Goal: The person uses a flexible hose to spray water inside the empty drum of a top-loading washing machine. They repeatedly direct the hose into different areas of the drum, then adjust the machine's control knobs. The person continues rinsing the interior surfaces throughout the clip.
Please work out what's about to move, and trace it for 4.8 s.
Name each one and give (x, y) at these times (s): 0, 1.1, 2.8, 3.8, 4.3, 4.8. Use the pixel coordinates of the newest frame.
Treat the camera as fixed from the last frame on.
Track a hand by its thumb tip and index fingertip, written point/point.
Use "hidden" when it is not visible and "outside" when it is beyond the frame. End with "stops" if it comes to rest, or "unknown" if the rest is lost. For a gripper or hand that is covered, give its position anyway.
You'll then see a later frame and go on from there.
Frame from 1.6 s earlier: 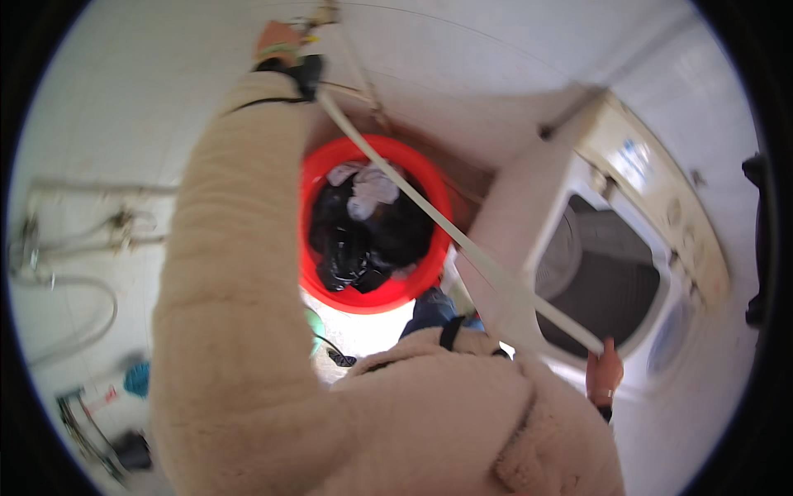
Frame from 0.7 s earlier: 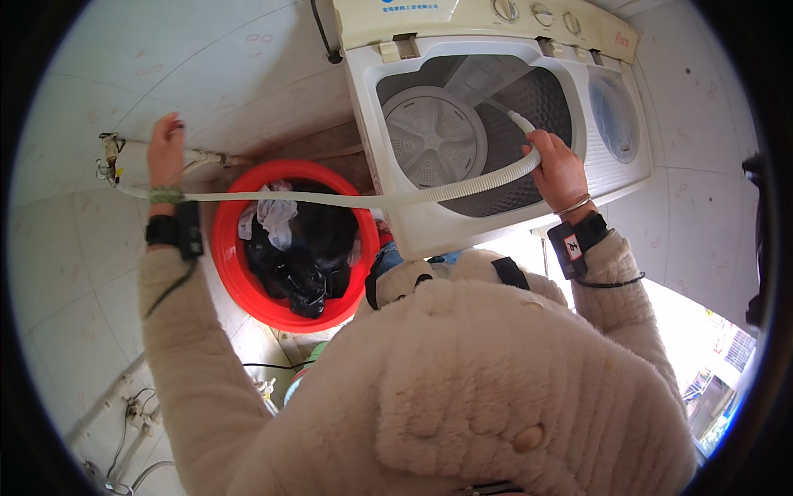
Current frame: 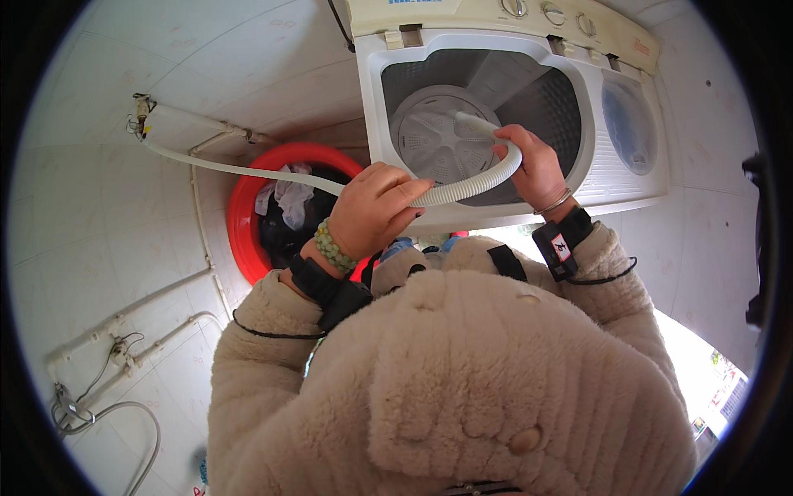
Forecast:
white corrugated hose: (359, 196) (387, 216) (384, 193) (374, 200) (365, 221) (366, 219)
left hand: (413, 212)/(427, 184) (446, 234)/(457, 210) (271, 119)/(249, 100) (469, 188)/(476, 163) (433, 189)/(433, 172) (430, 191)/(429, 174)
right hand: (495, 156)/(498, 142) (529, 173)/(527, 159) (545, 167)/(541, 156) (494, 171)/(496, 153) (555, 25)/(560, 34) (552, 38)/(554, 33)

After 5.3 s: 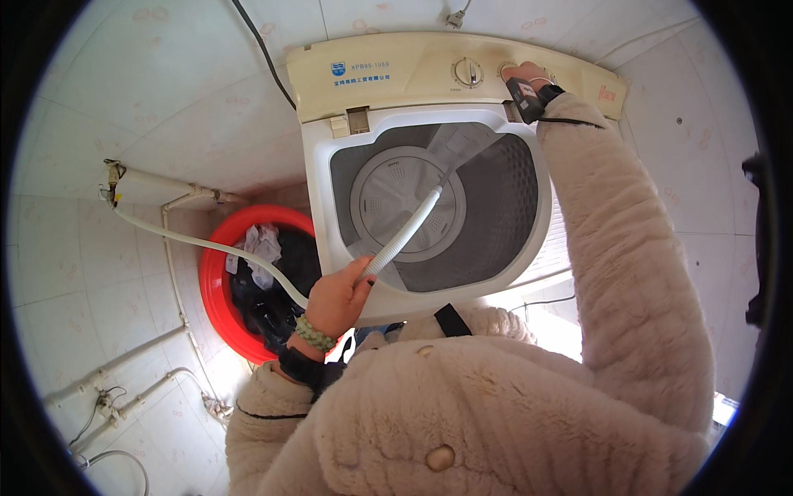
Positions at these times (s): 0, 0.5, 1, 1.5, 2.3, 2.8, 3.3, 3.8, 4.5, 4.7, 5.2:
white corrugated hose: (311, 306) (310, 311) (310, 313) (303, 310) (296, 314) (246, 292) (251, 299) (251, 299) (250, 301) (251, 304) (254, 307)
left hand: (370, 280)/(369, 260) (370, 285)/(369, 264) (367, 288)/(366, 266) (362, 284)/(361, 261) (357, 288)/(357, 266) (304, 289)/(307, 257) (316, 316)/(323, 284) stops
right hand: (503, 84)/(509, 82) (477, 79)/(473, 66) (476, 76)/(474, 69) (470, 70)/(474, 61) (468, 70)/(493, 67) (468, 69)/(491, 67) (463, 62)/(490, 65) (463, 60)/(490, 63) (459, 59)/(483, 66) (462, 59)/(486, 65) (459, 64)/(479, 69)

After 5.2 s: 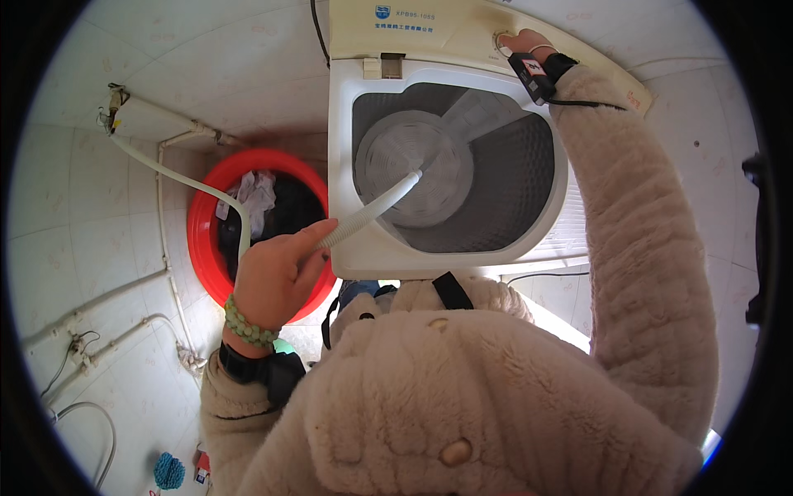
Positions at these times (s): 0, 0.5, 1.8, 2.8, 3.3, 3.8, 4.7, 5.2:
white corrugated hose: (244, 248) (247, 243) (263, 254) (266, 206) (213, 218) (230, 175) stops
metal tap handle: (104, 119) (104, 119) (104, 119) (90, 132) hidden hidden (145, 125) (145, 125)
left hand: (319, 258)/(329, 225) (324, 254)/(334, 221) (345, 250)/(354, 216) (138, 108)/(124, 92) (119, 117)/(116, 95) (127, 102)/(124, 87) (314, 217)/(310, 178) (395, 219)/(386, 203)
right hand: (494, 38)/(511, 48) (495, 41)/(511, 40) (541, 62)/(555, 67) (428, 209)/(430, 196) (295, 175)/(281, 160) (331, 195)/(307, 180) (539, 222)/(538, 205) (577, 222)/(584, 207)

